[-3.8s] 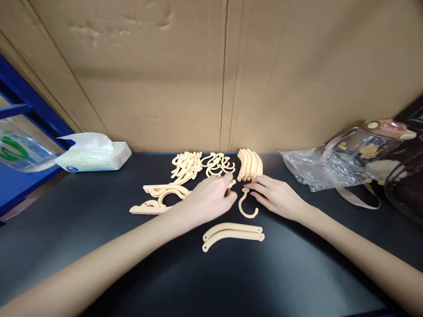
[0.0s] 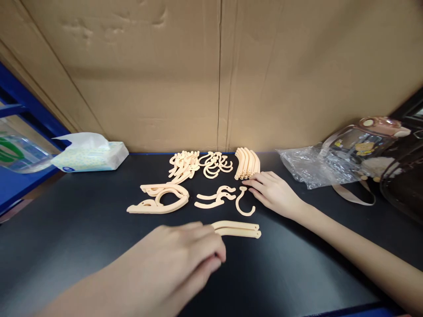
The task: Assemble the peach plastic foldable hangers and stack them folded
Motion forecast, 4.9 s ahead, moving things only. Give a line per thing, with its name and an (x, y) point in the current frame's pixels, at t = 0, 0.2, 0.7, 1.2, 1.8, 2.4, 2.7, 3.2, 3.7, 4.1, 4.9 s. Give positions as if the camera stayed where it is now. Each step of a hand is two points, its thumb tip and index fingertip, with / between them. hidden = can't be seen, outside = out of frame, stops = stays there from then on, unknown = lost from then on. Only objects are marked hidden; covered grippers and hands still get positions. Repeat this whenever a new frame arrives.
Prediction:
peach plastic hanger hook: (241, 203) (241, 203) (241, 203) (241, 203) (241, 203) (241, 203) (241, 203) (254, 194) (246, 189) (247, 190) (234, 186)
curved peach hanger arm: (233, 232) (233, 232) (233, 232) (233, 232) (233, 232) (233, 232) (233, 232) (230, 240) (210, 225) (185, 223) (199, 215)
small notched peach hanger clip: (217, 203) (217, 203) (217, 198) (219, 194) stops
left hand: (215, 252)/(218, 260) (216, 224)/(216, 235) (207, 215)/(218, 206) (204, 216)/(218, 202) (205, 217)/(218, 198) (207, 217)/(220, 198) (215, 236)/(217, 234) (214, 246)/(217, 241) (208, 202)/(214, 209) (209, 231)/(210, 230) (217, 210)/(213, 218)
right hand: (251, 189)/(244, 184) (250, 190)/(242, 186) (252, 193)/(240, 190) (244, 204)/(229, 195) (242, 209)/(229, 191) (249, 193)/(239, 190) (250, 192)/(242, 190) (246, 197)/(246, 199) (242, 202)/(243, 206) (242, 204)/(247, 208) (233, 198)/(233, 193)

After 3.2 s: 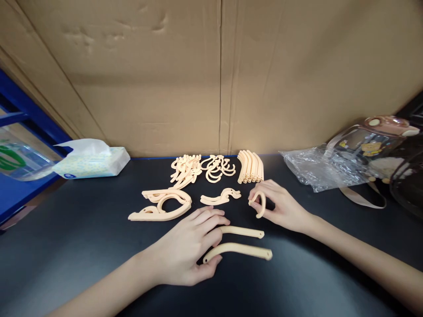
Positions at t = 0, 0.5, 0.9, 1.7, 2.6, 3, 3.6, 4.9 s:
peach plastic hanger hook: (260, 200) (252, 195) (253, 196) (240, 193) (244, 192) (242, 194) (243, 193) (245, 191)
curved peach hanger arm: (237, 249) (215, 234) (189, 232) (203, 222) (212, 224) stops
left hand: (219, 256)/(222, 250) (213, 210)/(219, 216) (214, 240)/(216, 238) (222, 217)/(218, 225) (228, 225)/(233, 215) (229, 224)/(232, 213) (228, 223)/(233, 209) (230, 224)/(229, 216)
right hand: (252, 203)/(252, 204) (248, 208)/(249, 212) (247, 210)/(253, 214) (239, 204)/(238, 198) (242, 204)/(236, 191) (241, 206)/(233, 192) (239, 205)/(239, 196) (240, 203)/(240, 184)

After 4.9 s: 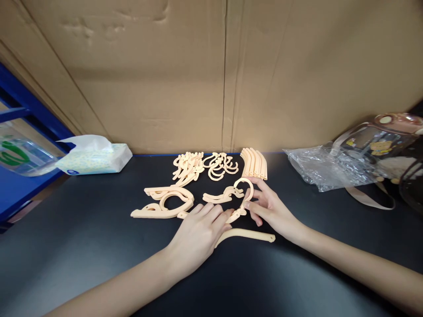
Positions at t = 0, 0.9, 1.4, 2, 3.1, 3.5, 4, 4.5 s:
peach plastic hanger hook: (249, 189) (248, 191) (251, 189) (224, 180) (223, 191) stops
curved peach hanger arm: (213, 221) (212, 221) (212, 221) (209, 229) (197, 242) stops
curved peach hanger arm: (243, 233) (243, 233) (243, 233) (239, 234) (246, 212) (248, 221) (247, 217) (248, 216)
left hand: (232, 223)/(232, 215) (231, 221)/(231, 213) (229, 220)/(230, 212) (222, 218)/(226, 203) (225, 209)/(233, 208) (227, 212)/(231, 210) stops
right hand: (243, 201)/(243, 183) (241, 204)/(241, 186) (242, 202)/(245, 181) (234, 236)/(231, 222) (238, 219)/(236, 215) (238, 227)/(234, 219) (236, 223)/(236, 214) (237, 222)/(236, 215)

